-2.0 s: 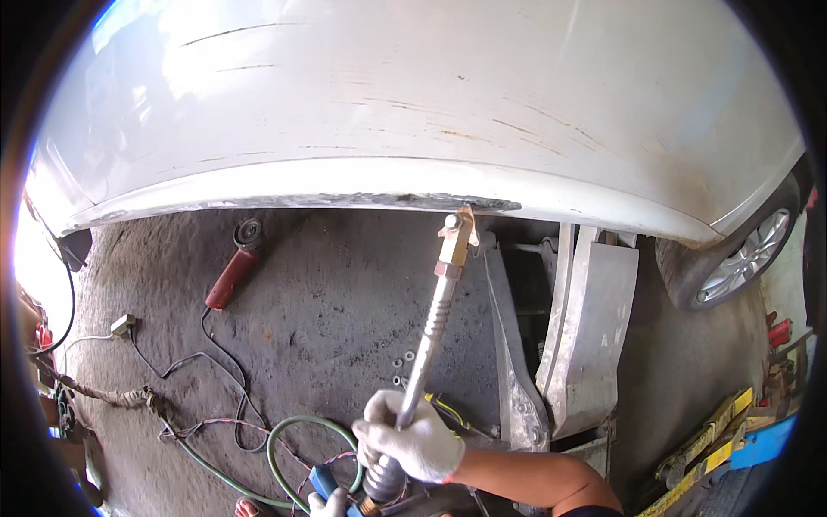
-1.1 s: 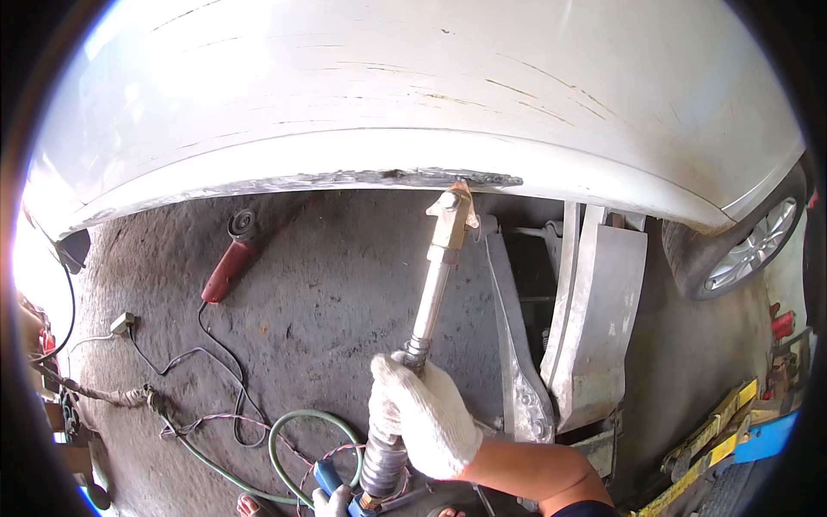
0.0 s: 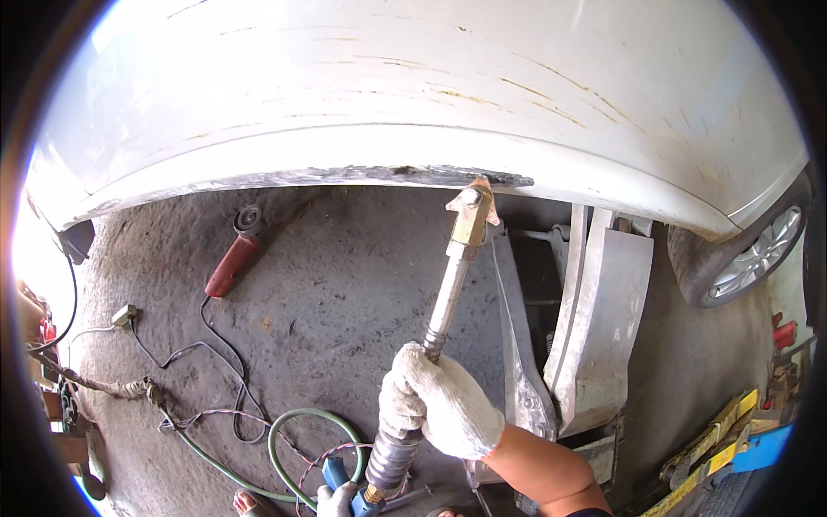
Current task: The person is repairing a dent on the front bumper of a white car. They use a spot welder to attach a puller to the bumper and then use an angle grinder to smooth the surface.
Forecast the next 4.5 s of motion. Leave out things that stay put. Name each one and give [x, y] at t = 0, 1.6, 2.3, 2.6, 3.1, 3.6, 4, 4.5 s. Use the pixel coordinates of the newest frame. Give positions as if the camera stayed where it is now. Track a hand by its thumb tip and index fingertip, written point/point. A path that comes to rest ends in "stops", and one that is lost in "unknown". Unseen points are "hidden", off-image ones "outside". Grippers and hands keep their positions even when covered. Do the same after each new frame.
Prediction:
slide hammer dent puller welding gun: [432, 346] [440, 390] [441, 370] [441, 363] [437, 364] [429, 364] [429, 347] [433, 361]
left hand: [350, 483]/[352, 483] [365, 505]/[358, 494] [361, 495]/[370, 497] [365, 506]/[365, 494] [363, 503]/[367, 491] [360, 502]/[367, 501] [351, 494]/[363, 499] [338, 493]/[345, 495]
right hand: [403, 357]/[408, 383] [361, 468]/[376, 466] [386, 405]/[384, 434] [386, 405]/[384, 438] [384, 398]/[380, 433] [362, 443]/[377, 444] [412, 353]/[420, 399] [391, 376]/[415, 411]

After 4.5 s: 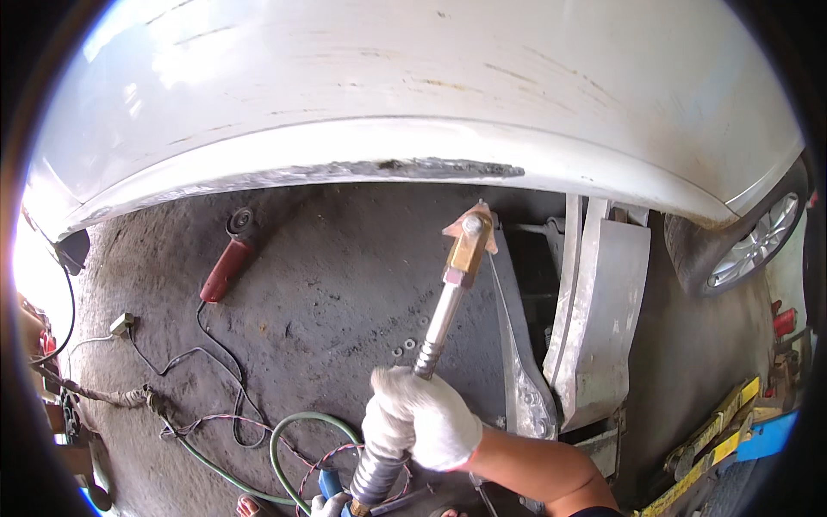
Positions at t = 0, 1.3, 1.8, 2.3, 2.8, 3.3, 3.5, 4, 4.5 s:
slide hammer dent puller welding gun: [428, 359] [417, 343] [407, 343] [403, 350] [421, 360] [364, 386] [323, 398] outside [198, 485]
yellow and black pliers: [434, 407] [434, 407] [434, 407] [434, 407] [434, 407] [434, 407] [434, 407] [418, 392] [422, 405]
left hand: [339, 495]/[346, 498] [342, 492]/[351, 496] [342, 488]/[355, 494] [344, 492]/[358, 499] [354, 494]/[363, 497] [336, 488]/[323, 473] [315, 481]/[276, 420] [172, 481]/outside [215, 495]/[223, 507]
right hand: [383, 376]/[409, 411] [377, 357]/[395, 393] [368, 356]/[383, 390] [342, 391]/[359, 392] [348, 436]/[368, 438] [334, 432]/[351, 437] [315, 447]/[329, 439] [426, 405]/[430, 392] [418, 425]/[420, 433]

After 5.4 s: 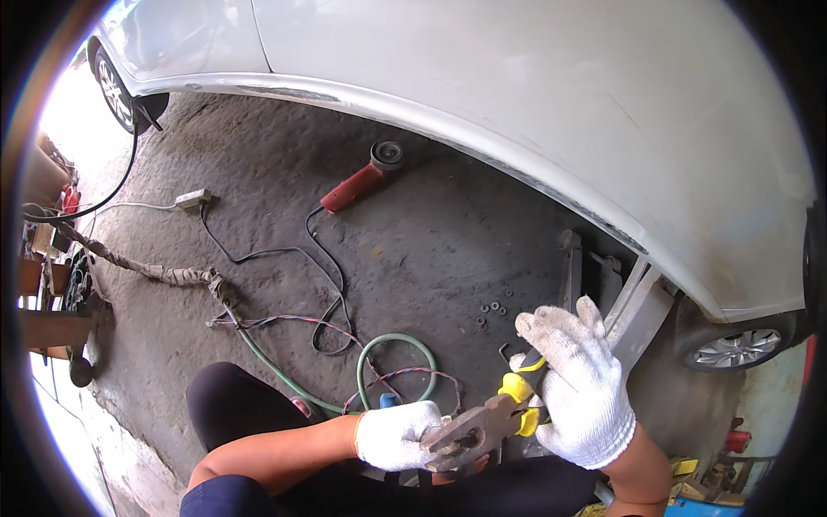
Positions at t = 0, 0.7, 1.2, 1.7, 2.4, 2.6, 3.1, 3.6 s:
slide hammer dent puller welding gun: [433, 446] [414, 440] [404, 431] [412, 412] [473, 346] [477, 349] [513, 311] [521, 312]
yellow and black pliers: [512, 401] [482, 417] [479, 408] [521, 339] [546, 363] stops
left hand: [448, 460]/[436, 460] [443, 454]/[469, 441] [427, 459]/[450, 437] [438, 442]/[421, 439] [396, 398]/[364, 396] [393, 408]/[381, 415] [409, 411]/[410, 416] [417, 412]/[425, 423]
right hand: [543, 383]/[542, 373] [501, 425]/[491, 378] [497, 419]/[486, 369] [522, 355]/[531, 343] [484, 347]/[483, 355] [508, 352]/[487, 357] [552, 313]/[542, 321] [548, 313]/[541, 317]

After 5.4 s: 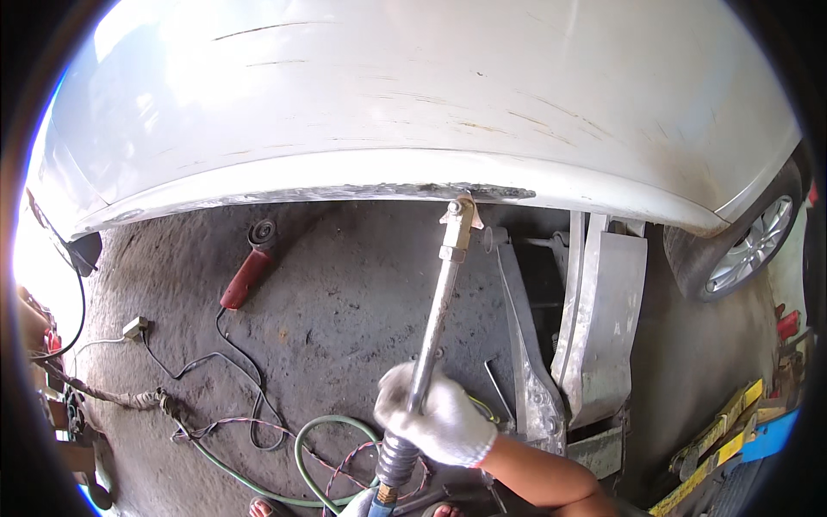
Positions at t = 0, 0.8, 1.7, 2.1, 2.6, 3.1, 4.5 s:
slide hammer dent puller welding gun: [425, 362] [431, 345] [456, 405] [453, 406] [423, 355] [427, 344] [432, 353]
left hand: [382, 492]/[394, 495] [378, 493]/[387, 499] [369, 492]/[366, 497] [370, 497]/[376, 499] [372, 493]/[383, 504] [376, 498]/[387, 502] [410, 495]/[420, 486]
right hand: [393, 397]/[390, 400] [415, 347]/[439, 385] [443, 445]/[441, 449] [435, 431]/[443, 441] [405, 360]/[408, 385] [402, 350]/[403, 371] [383, 411]/[393, 416]

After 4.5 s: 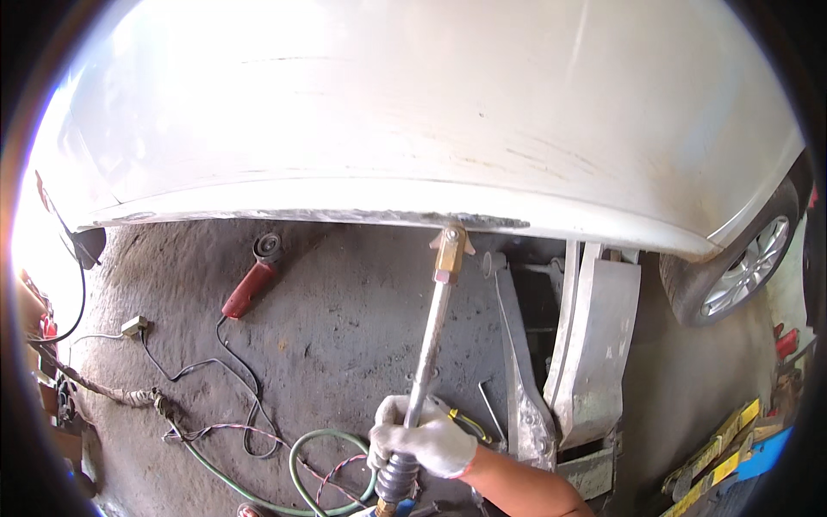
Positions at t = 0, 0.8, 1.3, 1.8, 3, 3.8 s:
slide hammer dent puller welding gun: [424, 372] [419, 389] [427, 376] [428, 375] [414, 370] [413, 370]
left hand: [399, 510]/[409, 502] [374, 513]/[387, 516] [368, 508]/outside [373, 508]/outside [360, 499]/[368, 513] [360, 502]/[369, 514]
right hand: [375, 425]/[384, 430] [362, 453]/[368, 451] [374, 414]/[378, 439] [377, 411]/[381, 438] [413, 367]/[393, 398] [388, 376]/[382, 397]

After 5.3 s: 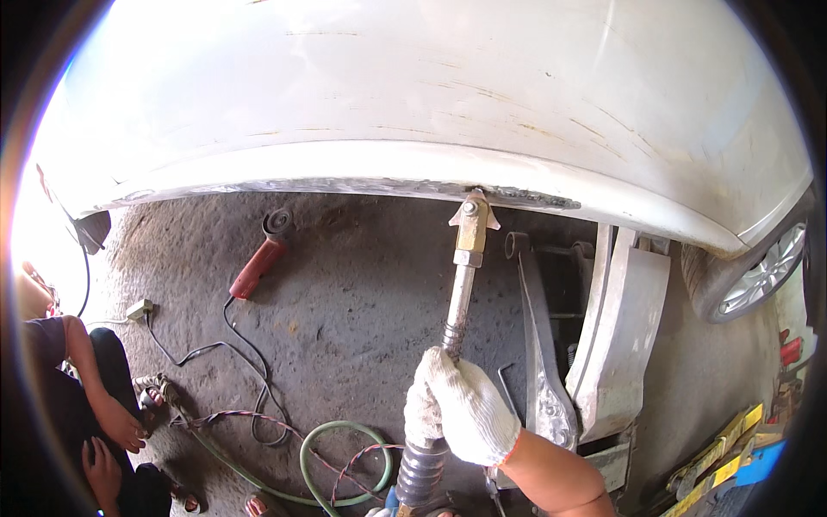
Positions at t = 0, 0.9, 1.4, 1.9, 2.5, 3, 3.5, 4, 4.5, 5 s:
slide hammer dent puller welding gun: [450, 352] [447, 374] [441, 380] [454, 362] [455, 357] [453, 360] [446, 360] [445, 364] [431, 370] [438, 357]
left hand: [393, 508]/outside [378, 502]/[391, 505] [372, 505]/[381, 505] [382, 504]/[395, 505] [383, 503]/[396, 511] [390, 514]/outside [386, 507]/[392, 516] [374, 504]/[384, 515] [365, 502]/[375, 510] [365, 503]/[375, 506]
right hand: [432, 354]/[427, 387] [392, 440]/[393, 436] [415, 414]/[412, 416] [449, 363]/[428, 382] [443, 362]/[428, 379] [437, 357]/[429, 381] [406, 370]/[409, 366] [383, 420]/[390, 411] [398, 420]/[398, 415] [413, 342]/[433, 397]

